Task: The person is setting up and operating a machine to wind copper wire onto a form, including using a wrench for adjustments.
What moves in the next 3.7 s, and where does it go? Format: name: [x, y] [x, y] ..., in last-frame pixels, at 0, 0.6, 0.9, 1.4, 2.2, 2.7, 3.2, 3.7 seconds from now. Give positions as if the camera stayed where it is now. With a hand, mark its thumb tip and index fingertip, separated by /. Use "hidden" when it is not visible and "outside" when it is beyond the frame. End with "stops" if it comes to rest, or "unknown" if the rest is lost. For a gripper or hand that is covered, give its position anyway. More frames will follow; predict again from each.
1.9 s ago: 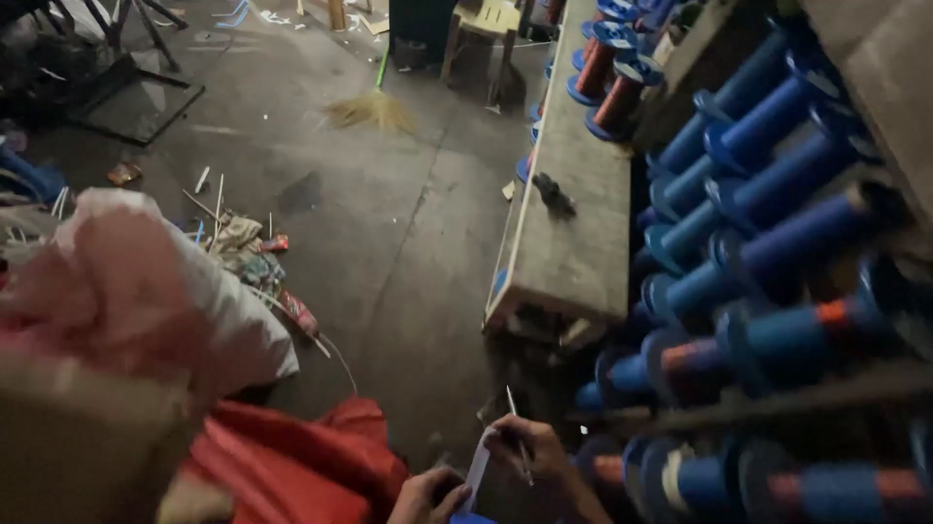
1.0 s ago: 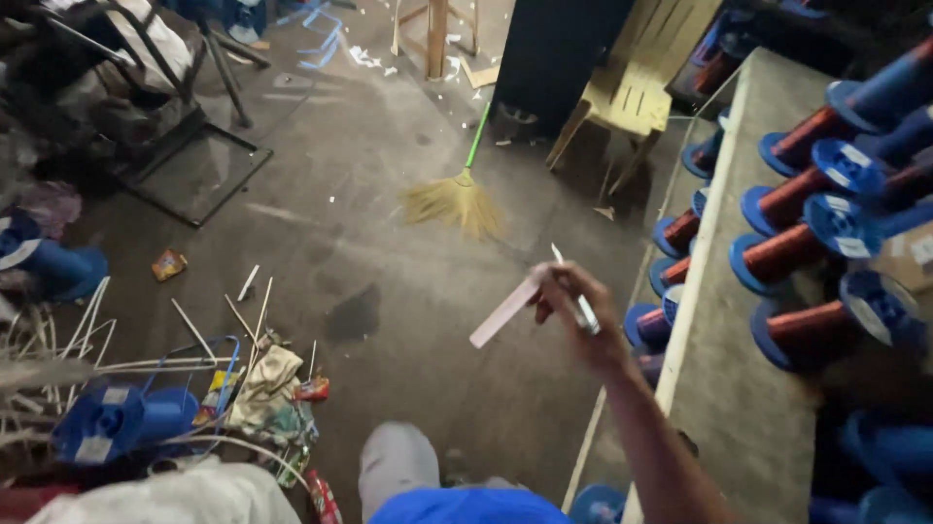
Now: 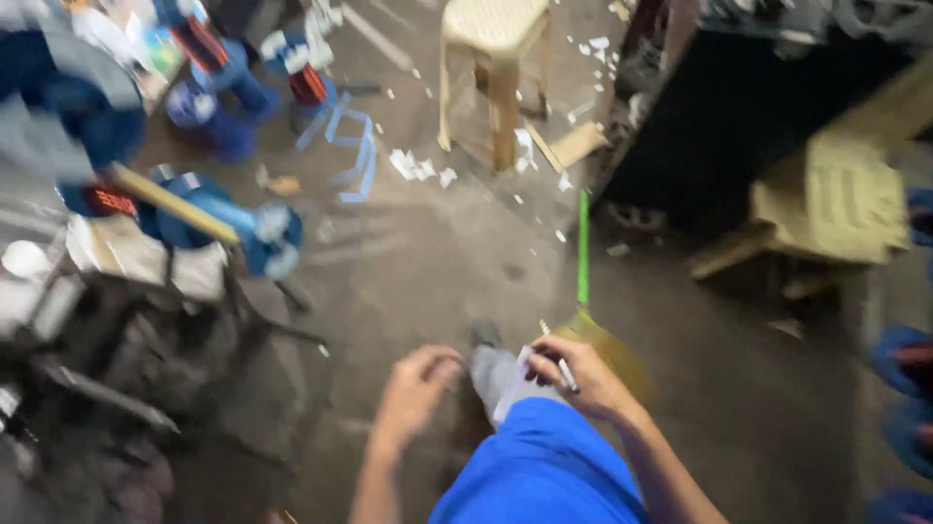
white paper strip: [513, 386] [335, 88] [326, 45] outside outside outside outside outside
pen: [561, 365] [350, 51] [390, 5] outside outside outside outside outside
left hand: [453, 367]/[462, 362] [338, 109]/[333, 111] [323, 43]/[316, 43] outside outside unknown
right hand: [528, 359]/[527, 373] [325, 40]/[329, 50] outside outside outside outside outside outside

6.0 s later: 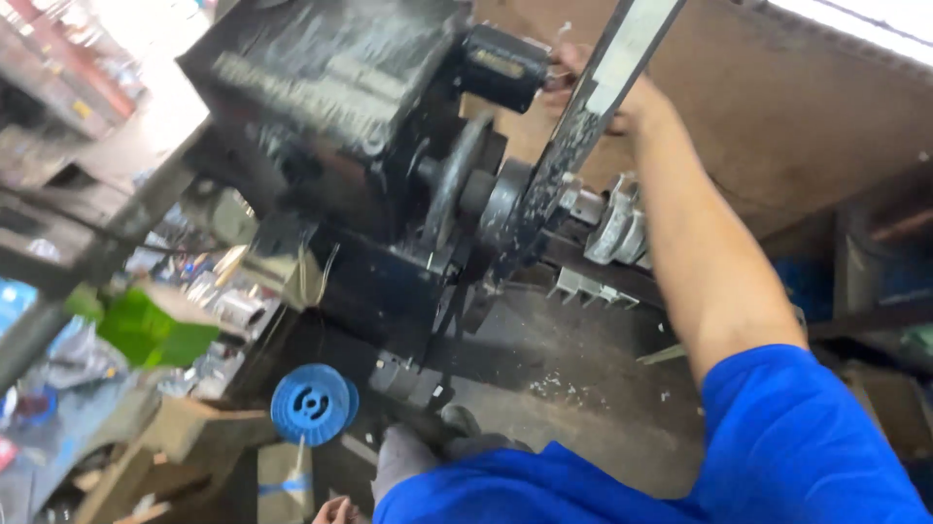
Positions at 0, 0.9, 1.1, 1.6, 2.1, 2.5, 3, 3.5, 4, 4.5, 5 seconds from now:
left hand: [350, 488]/[351, 488] [463, 382]/[465, 383] [471, 391]/[474, 391] [439, 392]/[441, 388] [379, 405]/[385, 402] [393, 416]/[396, 409] [388, 415]/[390, 413] [373, 370]/[374, 378] [312, 355]/[294, 350] [271, 405]/[271, 397] [369, 416]/[363, 405]
right hand: [560, 56]/[548, 56] [538, 85]/[544, 83] [554, 74]/[545, 82] [542, 76]/[533, 90] [548, 86]/[541, 88] [534, 80]/[539, 91] [618, 105]/[601, 96] [670, 232]/[654, 275] [375, 423]/[382, 420] [312, 319]/[320, 312] [306, 309]/[310, 309]

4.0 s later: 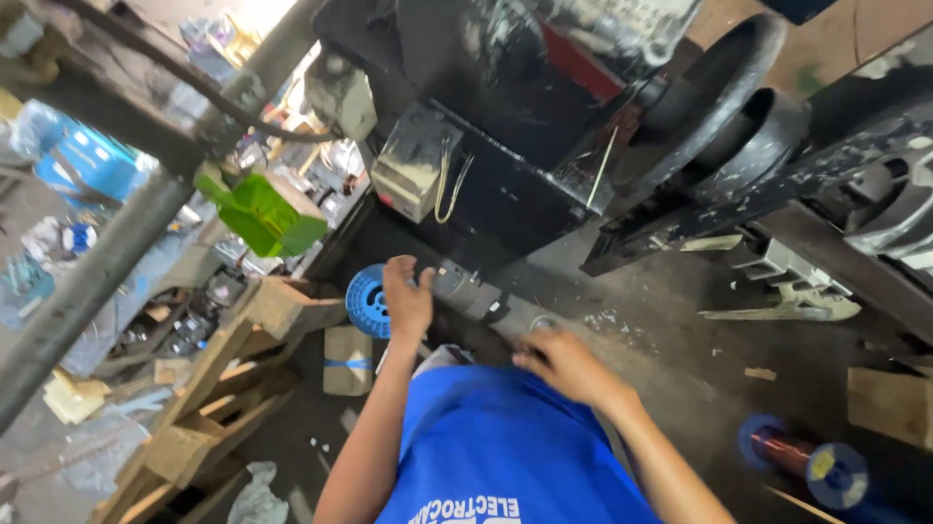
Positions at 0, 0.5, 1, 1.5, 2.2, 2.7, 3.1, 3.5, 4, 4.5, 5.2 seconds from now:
thin copper wire: hidden hidden [432, 242] [513, 288] [761, 428] [924, 413] outside [860, 232] hidden hidden hidden
left hand: [430, 270]/[413, 262] [388, 312]/[388, 304] [483, 340]/[476, 327] [506, 356]/[495, 341] [612, 398]/[622, 389] [794, 392]/[807, 382] [922, 293]/outside [901, 291]/outside [867, 307]/outside [887, 302]/outside [885, 307]/outside
right hand: [514, 358]/[517, 355] [437, 234]/[441, 226] [434, 223]/[433, 222] [496, 313]/[489, 315] outside outside outside [861, 248]/[854, 232] [738, 278]/[737, 269] [736, 309]/[737, 297] [770, 285]/[771, 273]

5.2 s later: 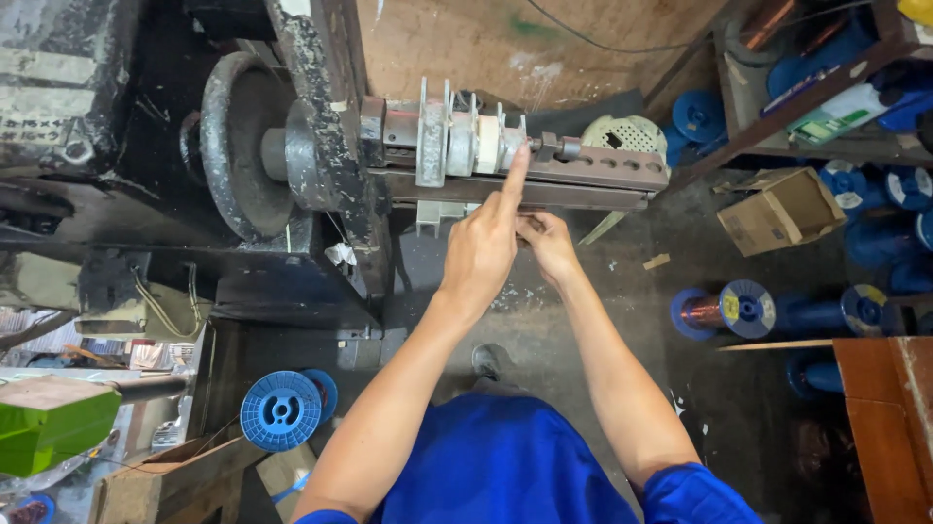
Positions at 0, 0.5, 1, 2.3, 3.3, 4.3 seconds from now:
left hand: [512, 213]/[525, 157] [495, 224]/[519, 163] [503, 235]/[514, 173] [505, 197]/[521, 150] [515, 180]/[519, 152] [516, 191]/[516, 158]
right hand: [512, 221]/[511, 211] [522, 250]/[516, 242] [515, 221]/[511, 212] [512, 240]/[509, 235] [563, 285]/[567, 286] [544, 116]/[578, 109]

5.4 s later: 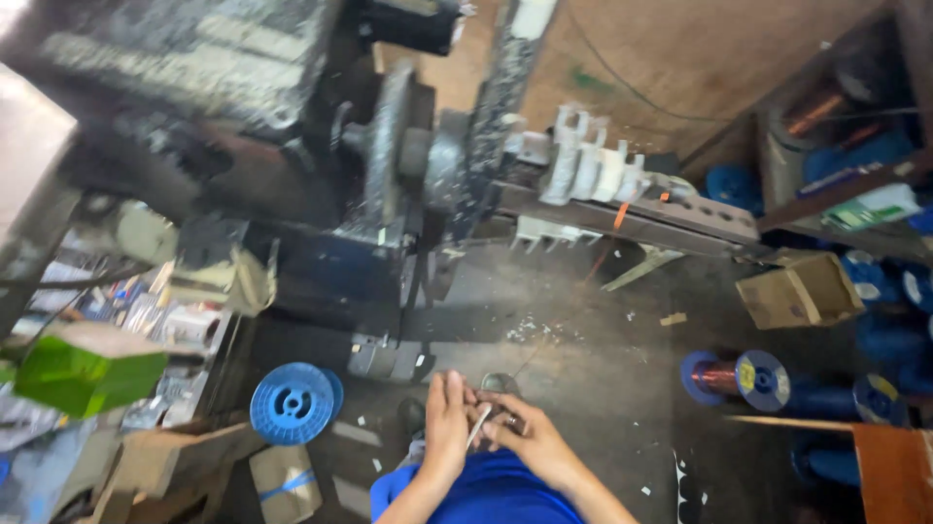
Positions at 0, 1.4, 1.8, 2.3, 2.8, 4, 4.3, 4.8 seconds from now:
white wire guide tube: [478, 425] [502, 451] [531, 427] [577, 363] [576, 358] [591, 361] [580, 358] [567, 359]
thin copper wire: [576, 291] [598, 260] [583, 261] [613, 250] [606, 258] [614, 287] [601, 284] [593, 274]
left hand: [452, 373]/[464, 395] [358, 388]/[360, 377] outside [531, 480]/[523, 442] [566, 405]/[580, 411] [577, 404]/[588, 432] [570, 397]/[583, 419] [556, 395]/[564, 419]
right hand: [482, 428]/[473, 396] [517, 421]/[504, 428] [537, 394]/[534, 399] [583, 319]/[574, 322] [579, 323]/[569, 322] [600, 325]/[584, 321] [587, 325]/[572, 323] [576, 331]/[561, 327]

